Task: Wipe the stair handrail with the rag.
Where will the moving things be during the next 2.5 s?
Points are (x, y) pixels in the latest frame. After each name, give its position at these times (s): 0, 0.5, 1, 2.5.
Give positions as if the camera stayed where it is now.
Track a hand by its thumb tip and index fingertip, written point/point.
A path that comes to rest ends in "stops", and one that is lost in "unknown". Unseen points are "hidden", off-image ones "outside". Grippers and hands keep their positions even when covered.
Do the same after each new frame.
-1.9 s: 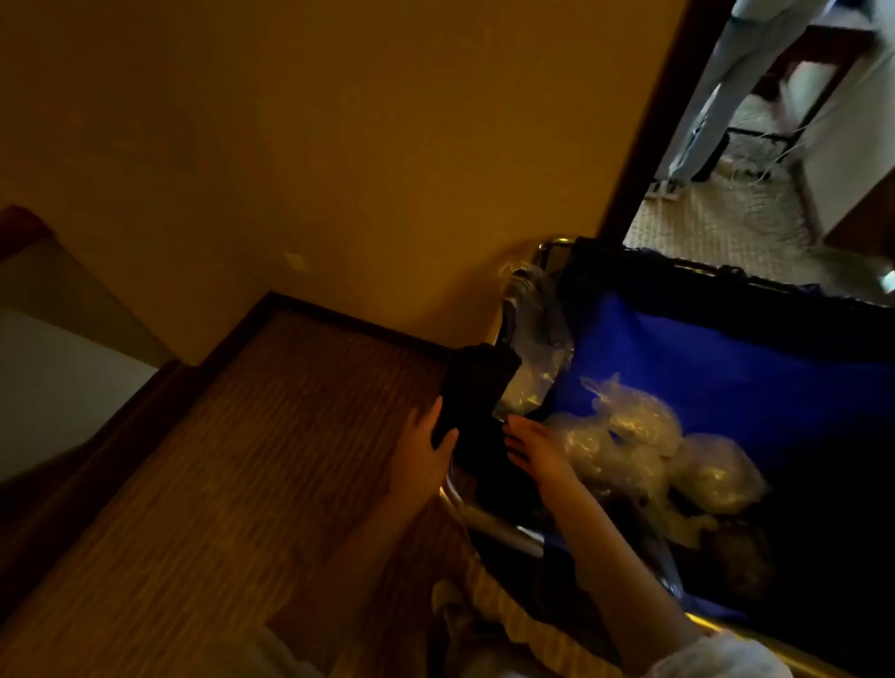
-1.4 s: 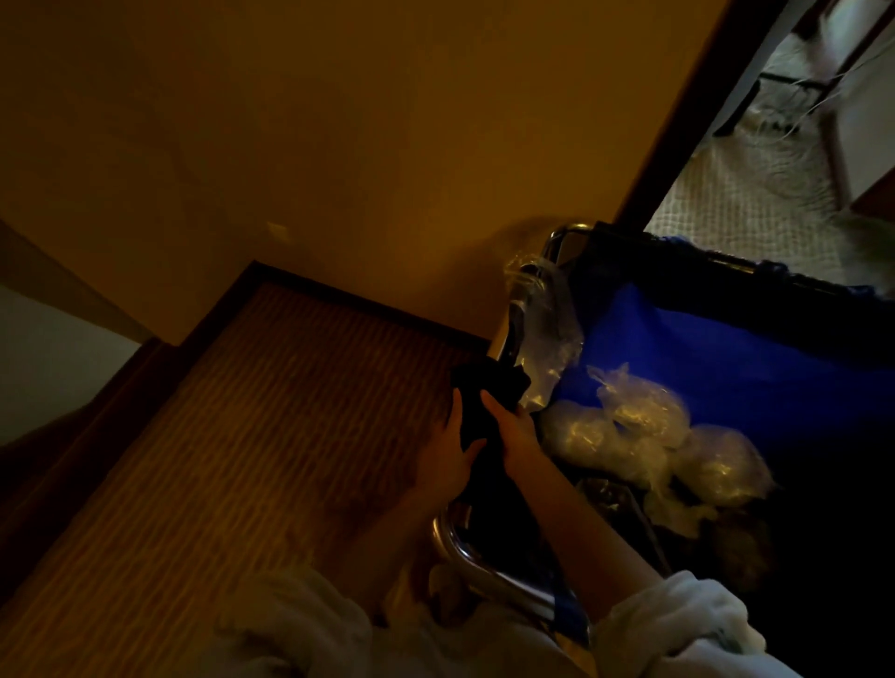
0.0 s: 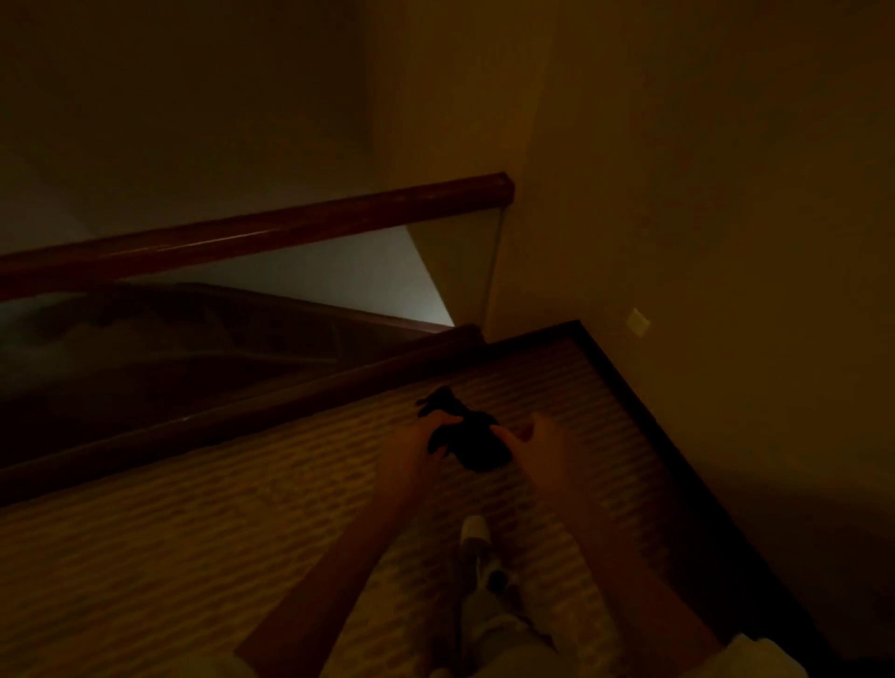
black rag: (468, 436) (476, 310) (480, 236) (481, 180)

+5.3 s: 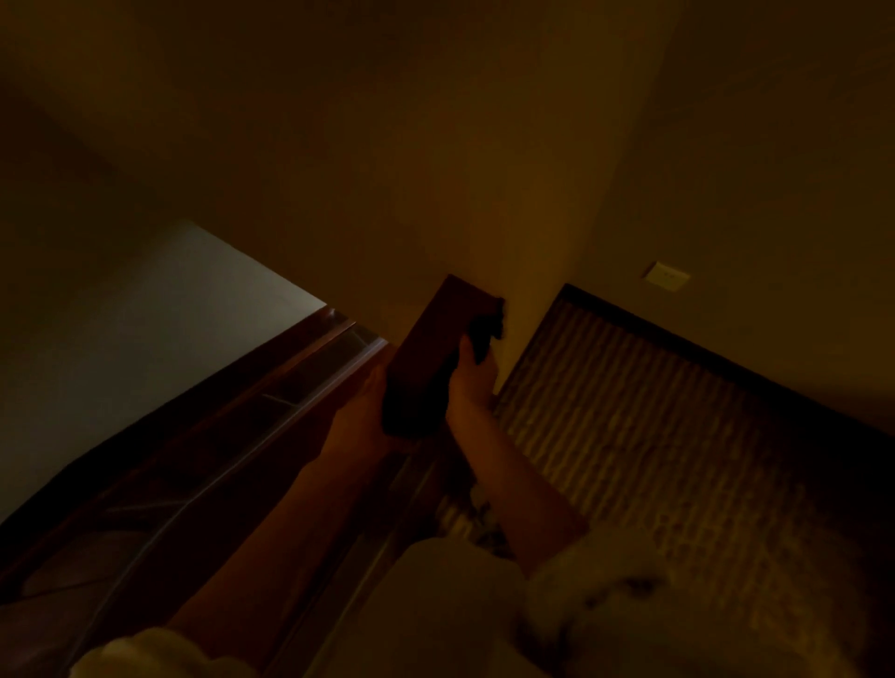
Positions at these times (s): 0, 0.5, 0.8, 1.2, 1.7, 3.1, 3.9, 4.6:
black rag: (480, 340) (476, 340) (474, 340) (472, 341) (406, 344) (406, 365) (424, 372) (376, 439)
left hand: (409, 420)/(384, 367) (416, 445)/(387, 360) (418, 445)/(396, 365) (418, 439)/(383, 361) (397, 464)/(314, 428) (390, 471)/(314, 440) (455, 416)/(443, 406) (409, 466)/(395, 473)

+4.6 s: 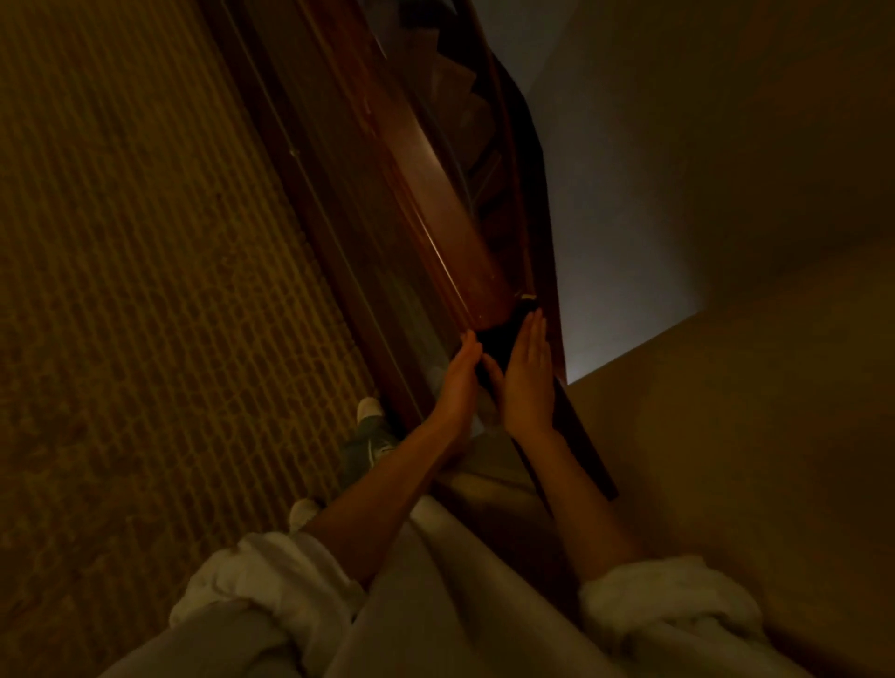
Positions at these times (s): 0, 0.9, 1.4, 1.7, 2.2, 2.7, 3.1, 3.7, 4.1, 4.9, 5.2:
black rag: (509, 344) (486, 321) (496, 337) (475, 288) (472, 289) (515, 362) (494, 313) (487, 301) (487, 310) (471, 290) (478, 315)
left hand: (477, 357)/(469, 344) (468, 336)/(449, 314) (489, 353)/(467, 323) (471, 308)/(459, 286) (470, 312)/(451, 281) (488, 388)/(505, 340) (495, 352)/(479, 309) (494, 365)/(471, 312) (492, 361)/(473, 312) (437, 296)/(458, 298) (439, 323)/(456, 339)
right hand: (481, 353)/(529, 315) (475, 337)/(505, 298) (482, 353)/(514, 315) (467, 302)/(497, 269) (463, 308)/(497, 270) (536, 321)/(532, 327) (502, 264)/(492, 306) (487, 265)/(481, 283) (491, 269)/(489, 278) (433, 292)/(492, 251) (438, 339)/(507, 276)

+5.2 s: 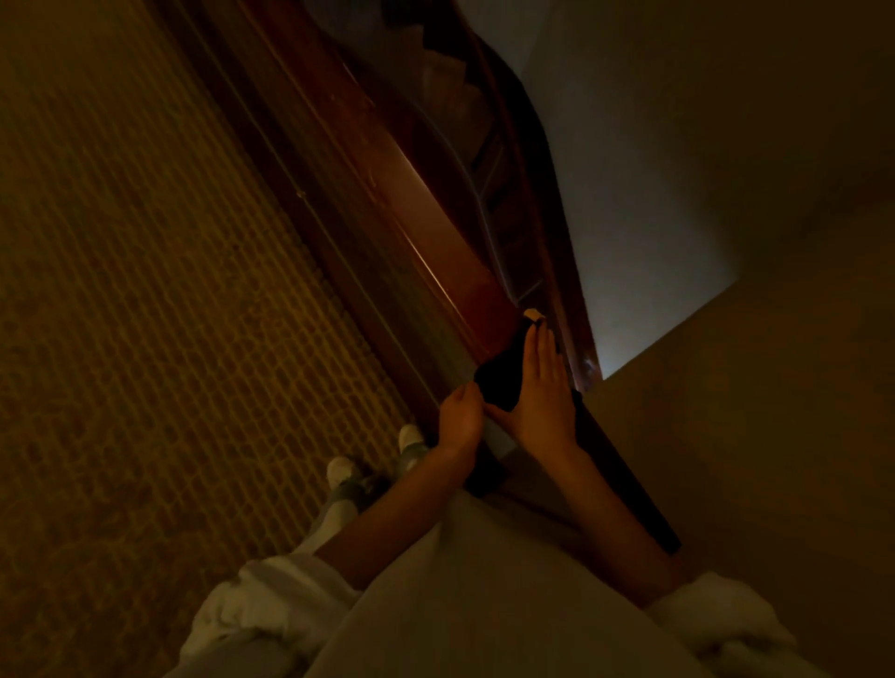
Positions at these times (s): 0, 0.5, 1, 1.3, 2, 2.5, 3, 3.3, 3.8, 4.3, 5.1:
black rag: (513, 373) (461, 296) (444, 271) (452, 290) (437, 275) (427, 263) (419, 247) (395, 201) (447, 242) (425, 208) (382, 153)
left hand: (475, 387)/(494, 399) (452, 332)/(457, 329) (441, 292)/(440, 294) (451, 305)/(442, 296) (432, 293)/(423, 281) (421, 289)/(417, 274) (409, 283)/(417, 275) (386, 206)/(383, 206) (436, 287)/(450, 249) (431, 232)/(418, 190) (402, 153)/(367, 135)
right hand: (476, 400)/(538, 329) (467, 301)/(482, 253) (439, 284)/(458, 237) (440, 309)/(468, 263) (425, 291)/(447, 247) (417, 279)/(438, 235) (412, 268)/(435, 223) (384, 210)/(408, 172) (452, 245)/(460, 217) (425, 207)/(423, 192) (385, 143)/(381, 141)

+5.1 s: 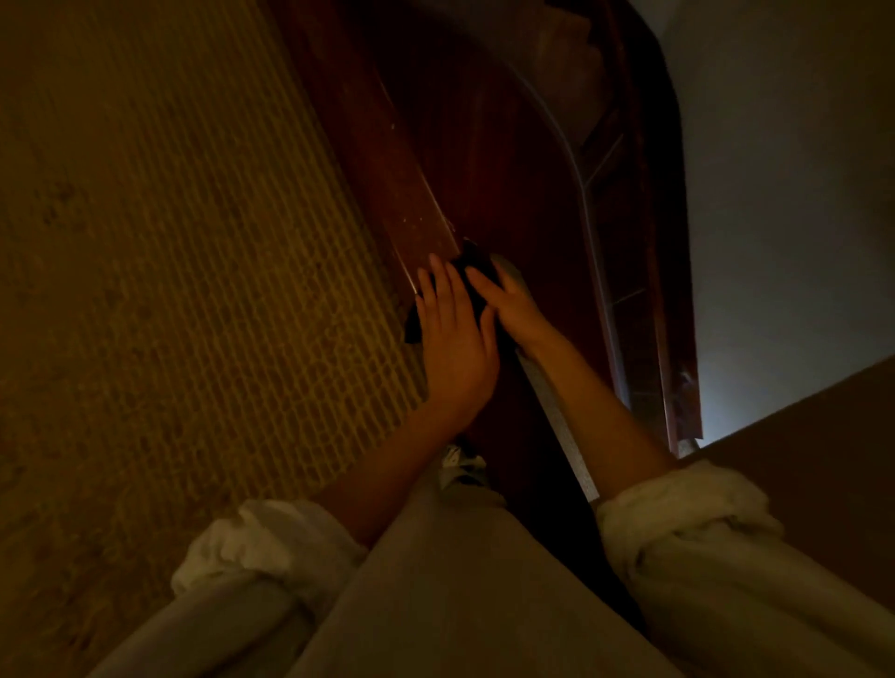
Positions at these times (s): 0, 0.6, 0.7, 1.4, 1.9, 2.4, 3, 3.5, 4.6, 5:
black rag: (459, 291) (476, 313) (466, 295) (471, 296) (499, 402) (494, 410) (437, 294) (412, 244) (371, 170) (473, 379)
left hand: (482, 305)/(442, 270) (495, 338)/(470, 290) (483, 311)/(456, 264) (472, 328)/(448, 278) (480, 440)/(434, 402) (459, 425)/(469, 402) (422, 320)/(422, 294) (397, 267)/(402, 241) (334, 168)/(358, 169) (428, 366)/(452, 371)
right hand: (464, 280)/(461, 261) (482, 290)/(476, 275) (469, 267)/(464, 254) (470, 276)/(491, 266) (489, 400)/(545, 356) (473, 421)/(523, 376) (434, 313)/(458, 268) (412, 262)/(432, 217) (370, 172)/(392, 126) (447, 378)/(519, 357)

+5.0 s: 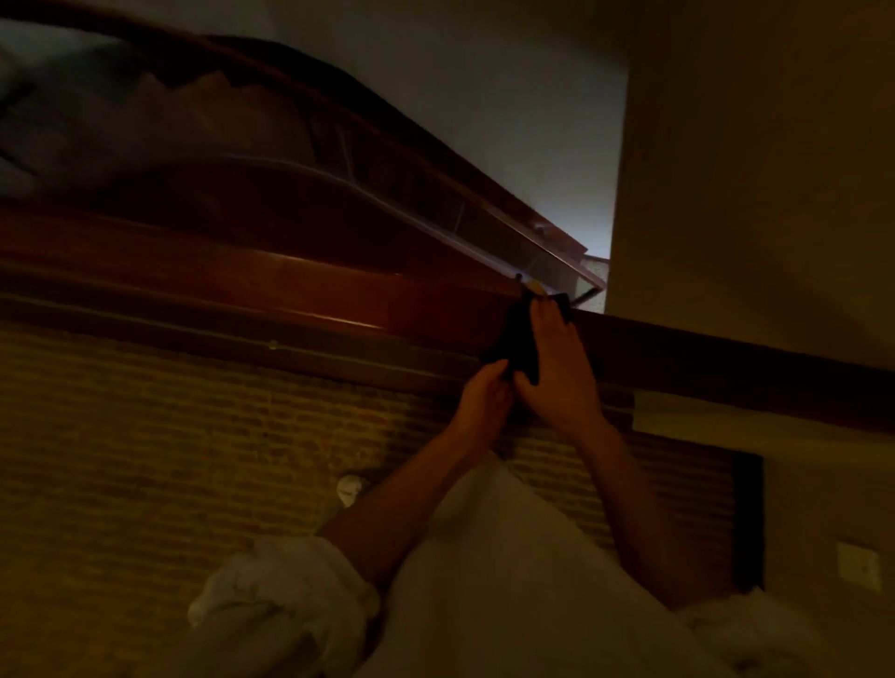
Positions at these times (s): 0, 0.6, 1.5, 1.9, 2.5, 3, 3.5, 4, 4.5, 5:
black rag: (529, 343) (429, 308) (558, 341) (483, 319) (445, 304) (530, 325) (459, 317) (382, 303) (420, 322) (332, 299)
left hand: (501, 367)/(508, 355) (396, 339)/(409, 327) (531, 391)/(525, 331) (484, 378)/(452, 326) (455, 340)/(413, 304) (540, 368)/(512, 323) (468, 359)/(434, 314) (424, 355)/(378, 353) (401, 354)/(386, 346) (320, 320)/(306, 310)
right hand: (512, 362)/(534, 299) (382, 270)/(398, 263) (546, 279)/(549, 313) (458, 265)/(482, 299) (420, 252)/(440, 286) (519, 271)/(537, 305) (443, 268)/(446, 284) (354, 261)/(357, 246) (415, 350)/(413, 283) (335, 303)/(321, 260)

